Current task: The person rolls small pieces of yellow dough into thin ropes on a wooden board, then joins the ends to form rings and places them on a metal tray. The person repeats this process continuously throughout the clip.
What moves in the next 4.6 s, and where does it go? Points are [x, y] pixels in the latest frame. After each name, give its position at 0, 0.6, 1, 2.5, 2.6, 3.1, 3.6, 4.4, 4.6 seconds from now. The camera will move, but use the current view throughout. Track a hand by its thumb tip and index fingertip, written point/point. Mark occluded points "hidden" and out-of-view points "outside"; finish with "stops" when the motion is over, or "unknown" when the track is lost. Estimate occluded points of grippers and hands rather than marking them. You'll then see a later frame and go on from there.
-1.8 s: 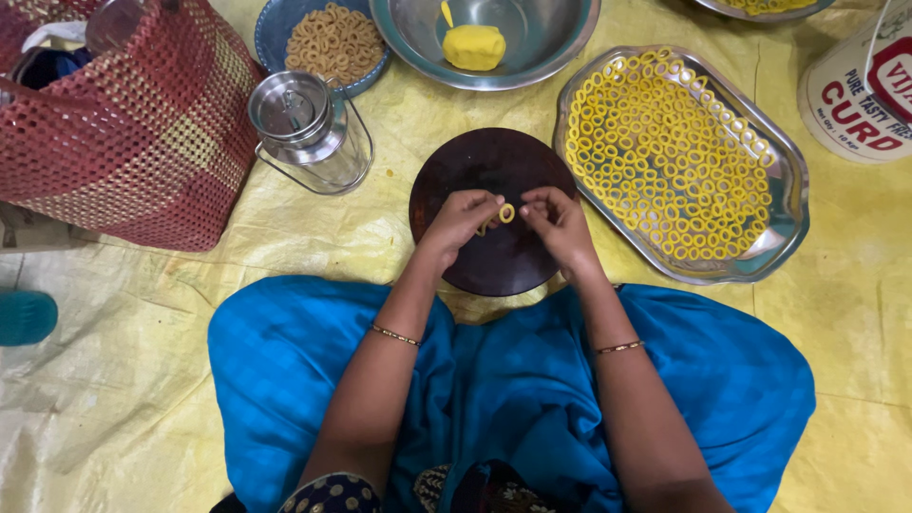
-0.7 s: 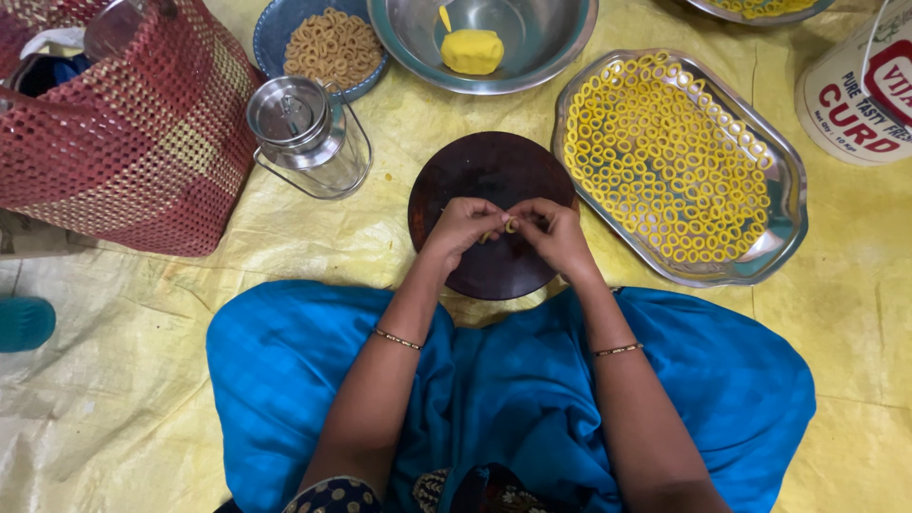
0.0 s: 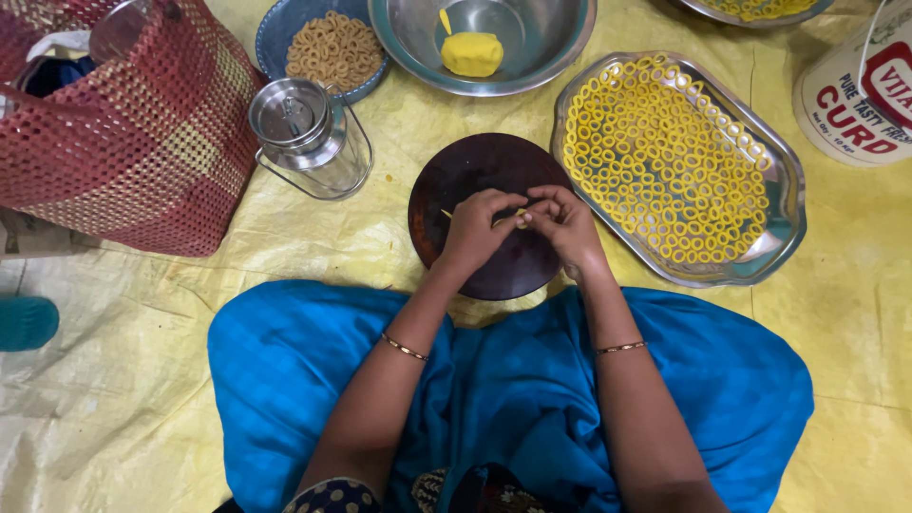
thin yellow dough rope: [449, 215] [451, 212] [455, 215] [508, 221] [503, 225] [457, 218] [455, 216] [497, 234] [495, 232]
small yellow dough ring: [523, 217] [513, 220] [520, 224] [497, 217] [493, 215] [515, 211] [529, 210] hidden hidden
left hand: [520, 219]/[521, 203] [512, 220]/[510, 216] [517, 231]/[519, 231] [497, 228]/[498, 216] [496, 225]/[497, 213] [486, 205]/[515, 213] [501, 217]/[508, 219] [483, 217]/[487, 215] [485, 216]/[487, 214]
right hand: [527, 216]/[530, 193] [527, 224]/[525, 200] [529, 226]/[525, 204] [529, 221]/[527, 208] [528, 221]/[526, 208] [520, 219]/[524, 205] [537, 213]/[538, 206] [642, 241]/[648, 232] [642, 243]/[645, 233]

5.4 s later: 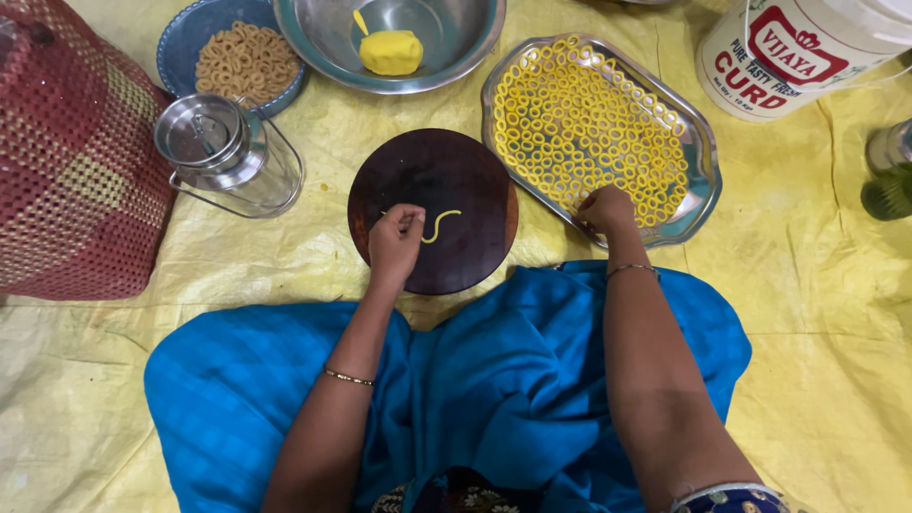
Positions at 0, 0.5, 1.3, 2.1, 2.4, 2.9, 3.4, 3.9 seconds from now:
left hand: [422, 214]/[422, 212] [414, 213]/[414, 208] [426, 236]/[417, 220] [427, 230]/[416, 231] [423, 235]/[414, 238] [427, 219]/[429, 222] [415, 214]/[418, 224] [420, 220]/[423, 231]
right hand: [579, 217]/[582, 212] [591, 214]/[590, 202] [454, 219]/[452, 209] [451, 220]/[444, 206] [448, 231]/[439, 210] [442, 236]/[431, 205] [449, 216]/[440, 212] [457, 210]/[447, 202]

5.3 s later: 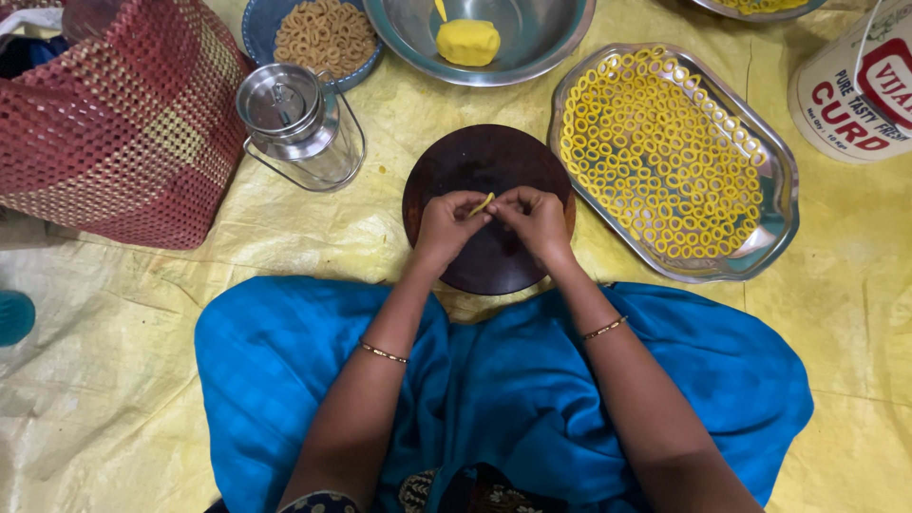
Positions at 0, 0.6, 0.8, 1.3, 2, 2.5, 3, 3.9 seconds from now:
thin yellow dough rope: [482, 205] [476, 207] [466, 231] [460, 227] [459, 232] [468, 237] [467, 234] [470, 216]
small yellow dough ring: hidden hidden [485, 200] [473, 201] [479, 210] [488, 218] stops
left hand: [490, 216]/[491, 201] [484, 205]/[482, 200] [480, 204]/[483, 202] [469, 189]/[471, 203] [469, 197]/[478, 212] [481, 209]/[481, 216] [480, 208]/[478, 216] [488, 214]/[488, 208]
right hand: [494, 206]/[495, 206] [500, 195]/[492, 210] [507, 188]/[494, 205] [504, 189]/[493, 201] [497, 199]/[496, 193] [489, 219]/[485, 207] [492, 216]/[488, 211] [499, 210]/[497, 194]

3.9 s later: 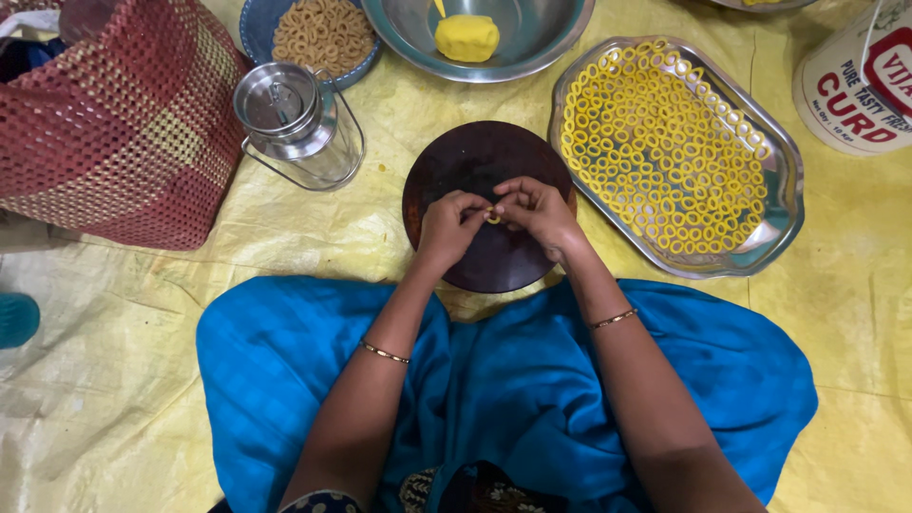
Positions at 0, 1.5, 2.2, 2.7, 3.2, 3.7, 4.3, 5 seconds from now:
thin yellow dough rope: [469, 214] [463, 263] [469, 264] [486, 216] [493, 206] [483, 205] [476, 211] [478, 204]
small yellow dough ring: [493, 215] [475, 218] [473, 228] [481, 235] [488, 217] [494, 233] [522, 246] hidden
left hand: [487, 212]/[487, 206] [471, 231]/[479, 217] [467, 229]/[473, 223] [473, 225]/[483, 225] [485, 224]/[491, 215] [490, 215]/[504, 226] [516, 231]/[512, 241] [498, 226]/[494, 215]
right hand: [498, 208]/[496, 192] [505, 315]/[501, 307] [520, 334]/[513, 320] [515, 321]/[505, 310] [511, 318]/[506, 311] [533, 260]/[530, 243] [527, 252]/[531, 242] [666, 230]/[672, 225]

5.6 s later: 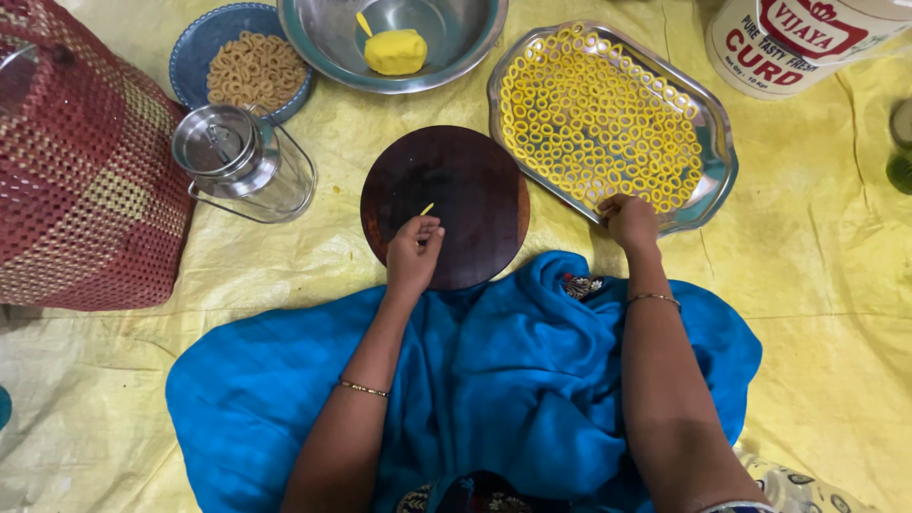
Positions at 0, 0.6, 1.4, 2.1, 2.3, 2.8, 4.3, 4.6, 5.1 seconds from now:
thin yellow dough rope: [426, 211] [428, 212] [419, 217] [446, 239] [448, 241] [468, 241] [454, 235] [447, 234] hidden
left hand: [441, 230]/[437, 220] [437, 230]/[434, 221] [419, 227]/[407, 219] [439, 228]/[446, 235] [441, 231]/[449, 238] [451, 249]/[458, 248] [465, 237]/[459, 229] [457, 231]/[454, 228] [443, 231]/[448, 231]
right hand: [610, 211]/[603, 208] [613, 216]/[604, 210] [622, 204]/[627, 191] [486, 244]/[480, 214] [473, 251]/[467, 231] [488, 233]/[487, 225] [473, 228]/[468, 234] [482, 220]/[466, 234] [478, 224]/[472, 224]

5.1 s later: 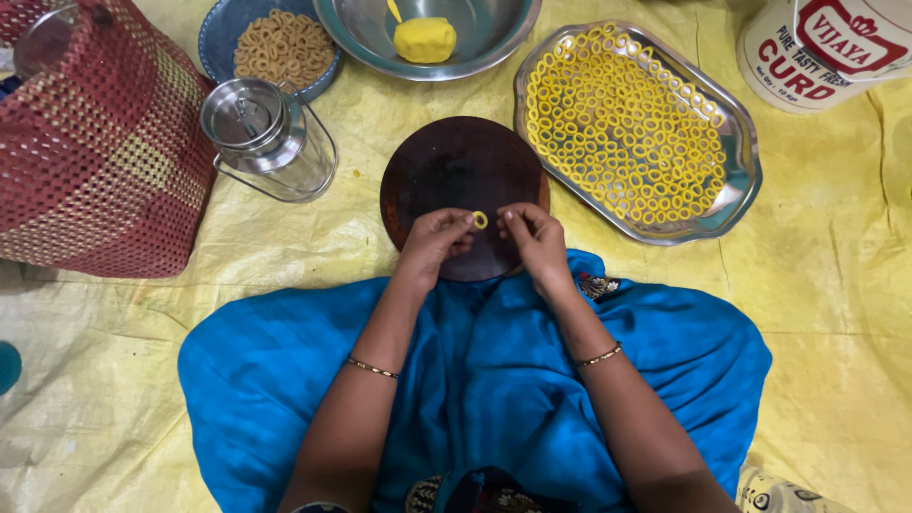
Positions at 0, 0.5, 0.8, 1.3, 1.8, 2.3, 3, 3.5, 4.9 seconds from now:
small yellow dough ring: [479, 219] [487, 232] [489, 234] [500, 226] [497, 227] [490, 229] [489, 230] [474, 214] [468, 208]
left hand: [469, 218]/[473, 219] [479, 231]/[480, 233] [482, 232]/[482, 237] [472, 226]/[465, 218] [492, 237]/[494, 219] [486, 232]/[489, 223] [485, 228]/[487, 226] [461, 207]/[469, 213] [458, 205]/[465, 206]
right hand: [506, 214]/[499, 214] [491, 237]/[483, 220] [490, 239]/[484, 228] [502, 225]/[497, 216] [501, 227]/[502, 207] [501, 231]/[499, 209] [505, 225]/[509, 192] [511, 221]/[516, 200] [505, 225]/[505, 212]

